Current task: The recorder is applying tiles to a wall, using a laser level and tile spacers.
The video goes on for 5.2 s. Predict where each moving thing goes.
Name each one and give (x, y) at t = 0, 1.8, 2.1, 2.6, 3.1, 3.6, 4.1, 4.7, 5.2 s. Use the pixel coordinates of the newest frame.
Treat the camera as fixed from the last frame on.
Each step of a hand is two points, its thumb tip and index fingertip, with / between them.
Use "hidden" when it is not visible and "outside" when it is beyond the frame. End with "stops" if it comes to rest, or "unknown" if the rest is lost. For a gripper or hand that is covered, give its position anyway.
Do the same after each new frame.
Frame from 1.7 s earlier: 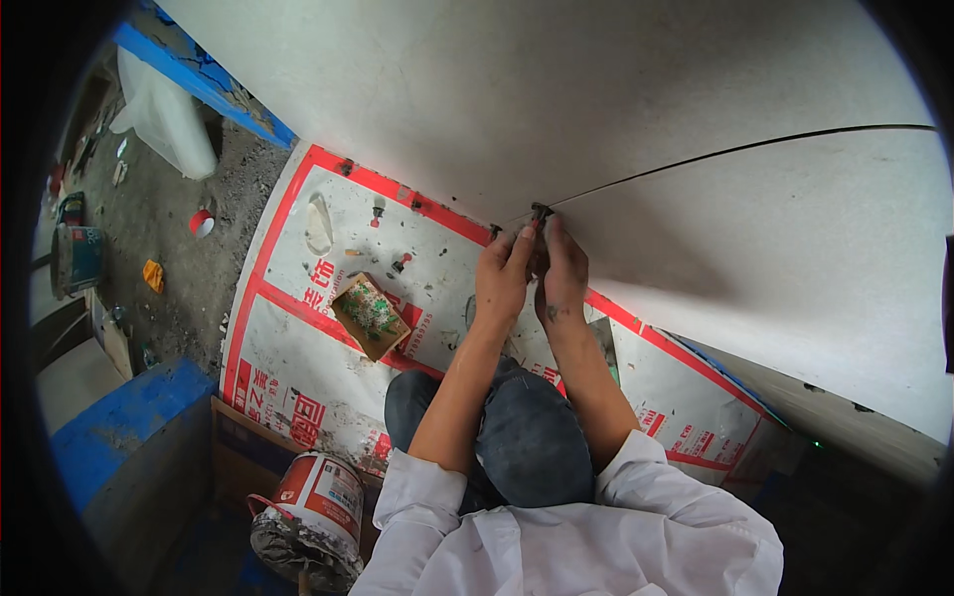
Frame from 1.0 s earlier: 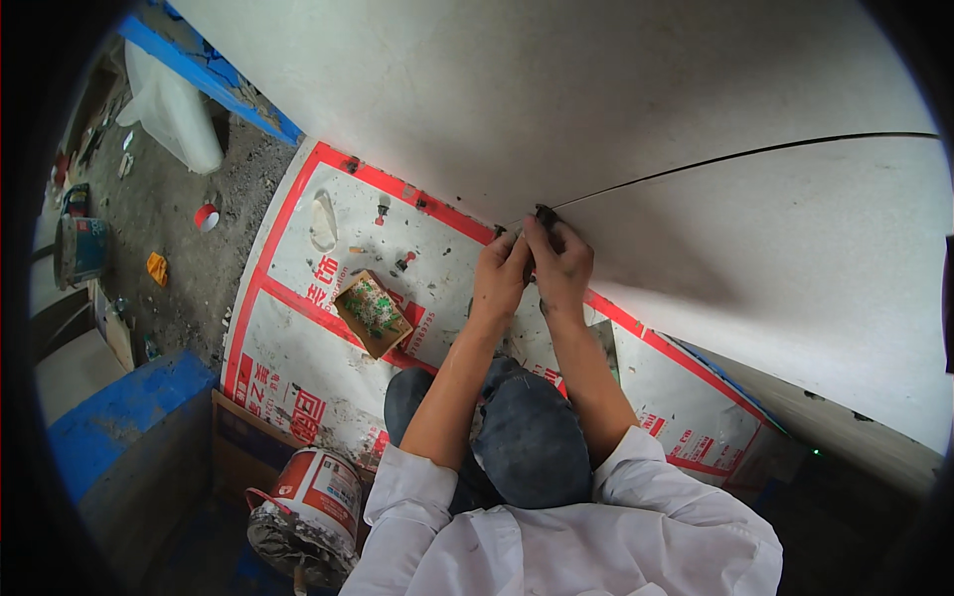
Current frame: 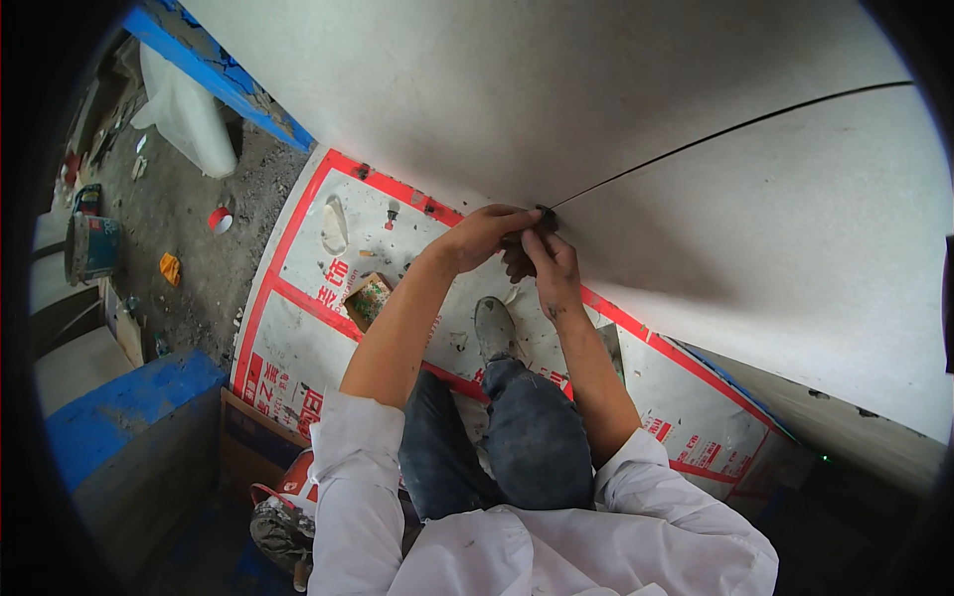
black and red tile leveler: (391, 216) (370, 224) (423, 306) (563, 404) (741, 256) (767, 234) (823, 272) (784, 248) (777, 217)
small thin metal tool: hidden (516, 322) hidden hidden hidden (567, 342) (564, 339) (625, 276) (696, 196)
left hand: (534, 211)/(540, 232) (383, 227)/(370, 218) (462, 311)/(461, 301) (523, 330)/(522, 310) (584, 194)/(576, 181) (592, 177)/(578, 170) (628, 190)/(618, 180) (632, 172)/(626, 213) (623, 169)/(622, 193)
right hand: (525, 230)/(509, 243) (502, 316)/(505, 324) (468, 317)/(457, 288) (557, 327)/(557, 307) (591, 312)/(571, 335) (553, 343)/(555, 351) (550, 335)/(554, 342) (647, 235)/(613, 250) (659, 158)/(630, 194)

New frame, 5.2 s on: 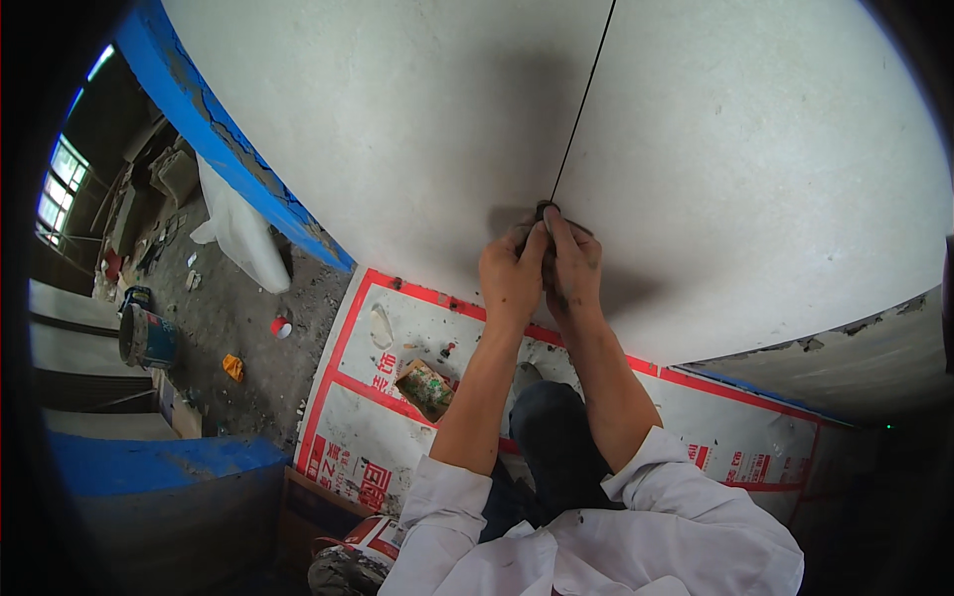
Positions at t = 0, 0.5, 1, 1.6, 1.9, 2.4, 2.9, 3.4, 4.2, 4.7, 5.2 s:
small thin metal tool: (580, 228) (573, 228) (577, 223) hidden hidden hidden hidden hidden (574, 198) (574, 212) hidden
left hand: (536, 230)/(545, 244) (537, 230)/(545, 244) (532, 230)/(545, 251) (540, 228)/(552, 252) (541, 228)/(553, 253) (539, 222)/(549, 244) (548, 219)/(522, 234) (544, 220)/(516, 224) (532, 226)/(548, 246) (531, 227)/(544, 240) (537, 208)/(544, 229)
right hand: (552, 216)/(542, 241) (555, 218)/(534, 232) (549, 218)/(540, 237) (558, 221)/(539, 232) (564, 215)/(545, 232) (575, 229)/(539, 237) (526, 254)/(523, 257) (505, 252)/(519, 257) (536, 210)/(558, 241) (545, 209)/(550, 236) (559, 238)/(527, 248)

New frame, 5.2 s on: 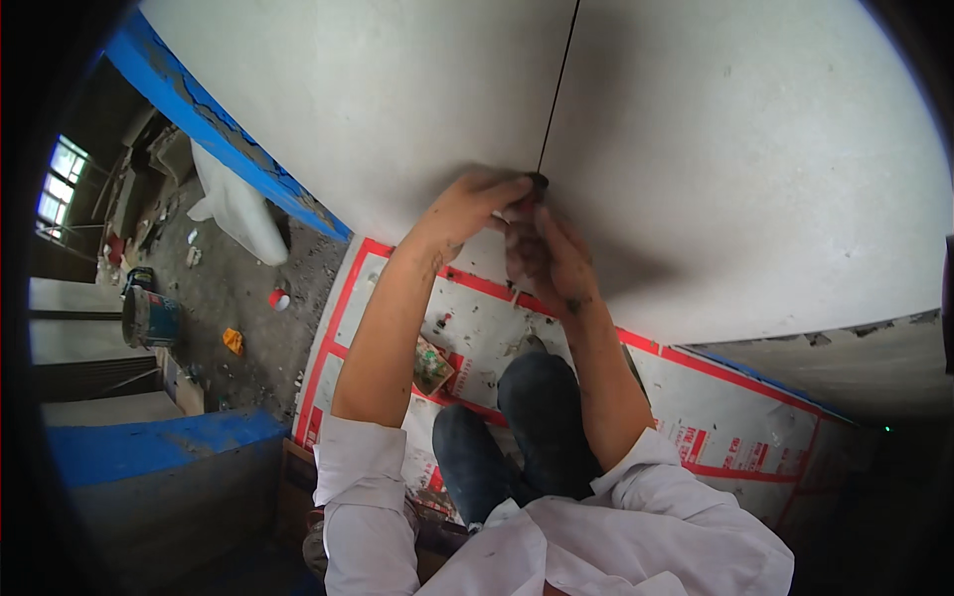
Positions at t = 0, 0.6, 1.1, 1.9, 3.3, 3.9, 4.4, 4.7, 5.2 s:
black and red tile leveler: hidden hidden hidden (385, 355) (635, 419) (561, 38) (695, 107) (699, 158) outside
small thin metal tool: hidden hidden hidden hidden (696, 497) (702, 506) (713, 492) (720, 484) (729, 470)
left hand: (522, 175)/(531, 197) (530, 178)/(529, 212) (509, 209)/(510, 225) (385, 353)/(387, 350) (555, 419)/(570, 397) (544, 58)/(533, 51) (616, 175)/(603, 172) (608, 206)/(598, 184) (536, 14)/(522, 6)
right hand: (546, 208)/(512, 217) (545, 197)/(515, 217) (562, 213)/(512, 232) (447, 317)/(446, 308) (701, 292)/(656, 413) (707, 438)/(680, 481) (789, 118)/outside (733, 130)/(735, 189) (716, 421)/(709, 459)

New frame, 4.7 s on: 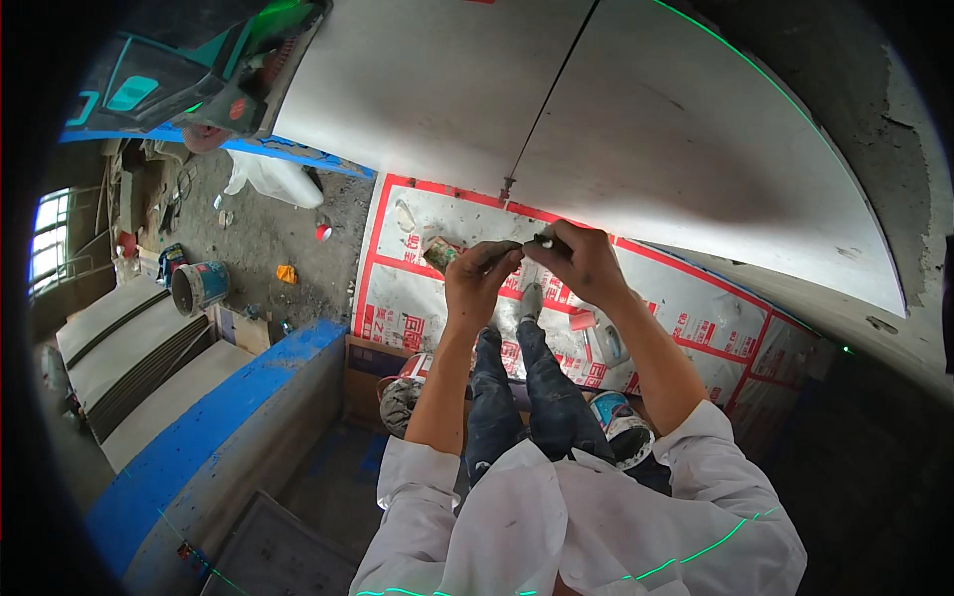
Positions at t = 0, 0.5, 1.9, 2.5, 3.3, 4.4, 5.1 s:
black and red tile leveler: (537, 243) (506, 168) (522, 161) (530, 161) stops
small thin metal tool: (574, 319) (579, 315) (588, 339) (594, 238) hidden hidden hidden
left hand: (514, 257)/(515, 247) (499, 181)/(495, 173) (525, 179)/(518, 172) (525, 172)/(534, 180) (521, 179)/(528, 178) (518, 183)/(525, 185) (519, 182)/(531, 188)
right hand: (533, 251)/(548, 247) (569, 296)/(573, 310) (574, 325)/(583, 336) (592, 212)/(587, 217) (541, 166)/(533, 164) stops

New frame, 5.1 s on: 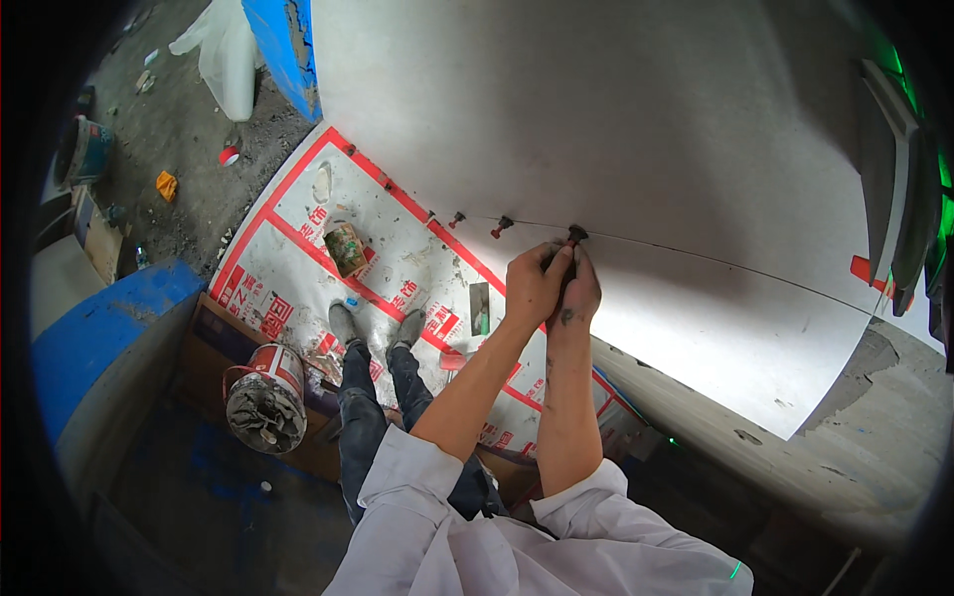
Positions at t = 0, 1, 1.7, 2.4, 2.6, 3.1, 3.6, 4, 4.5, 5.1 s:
small thin metal tool: hidden hidden hidden hidden hidden hidden (535, 264) (534, 273) (534, 270) (470, 345)
left hand: (565, 246)/(562, 254) (564, 243)/(562, 251) (564, 243)/(566, 248) (569, 236)/(546, 234) (559, 224)/(542, 230) (542, 208)/(540, 227) (558, 221)/(565, 248) (559, 223)/(555, 239) (562, 227)/(550, 238) (414, 325)/(416, 335)
right hand: (580, 241)/(568, 235) (581, 235)/(564, 228) (588, 242)/(572, 230) (553, 242)/(547, 241) (504, 236)/(501, 230) (542, 232)/(529, 229) (548, 238)/(534, 254) (551, 242)/(536, 261) (550, 235)/(532, 252) (460, 330)/(462, 333)

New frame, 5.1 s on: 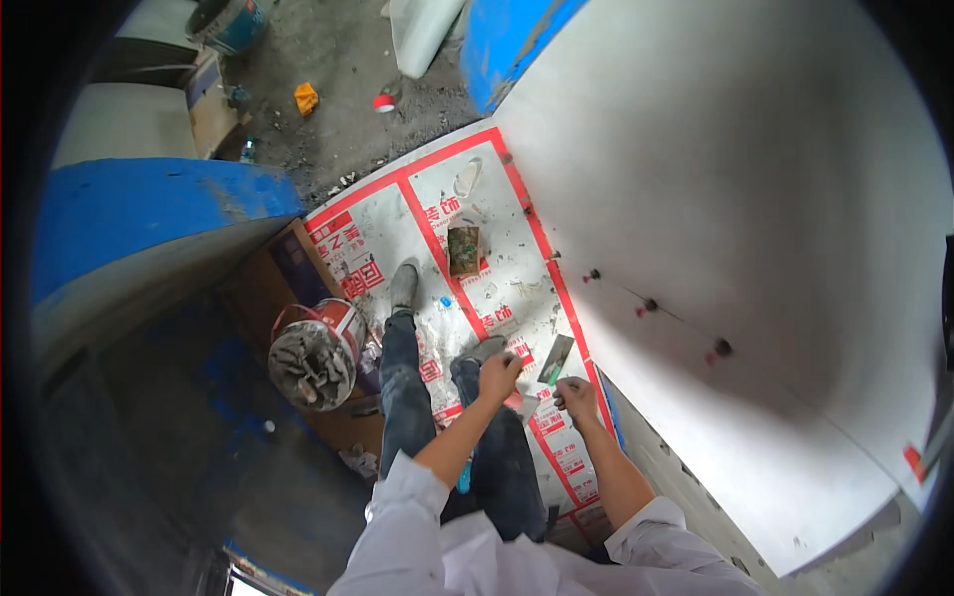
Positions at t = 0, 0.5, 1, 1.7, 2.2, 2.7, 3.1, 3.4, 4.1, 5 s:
black and red tile leveler: (528, 210) (530, 196) (509, 363) (706, 557) (790, 577) (774, 533) (647, 450) (528, 407) (681, 522) (889, 485)
left hand: (521, 355)/(516, 364) (475, 321)/(481, 325) (504, 368)/(502, 354) (679, 499)/(670, 479) unknown
right hand: (558, 378)/(557, 380) (533, 215)/(539, 200) (512, 362)/(523, 368) (705, 505)/(689, 492) (781, 537)/(767, 514) (793, 512)/(793, 503) (839, 493)/(841, 493) (769, 447)/(758, 459) (652, 505)/(674, 485) (697, 468)/(690, 453)

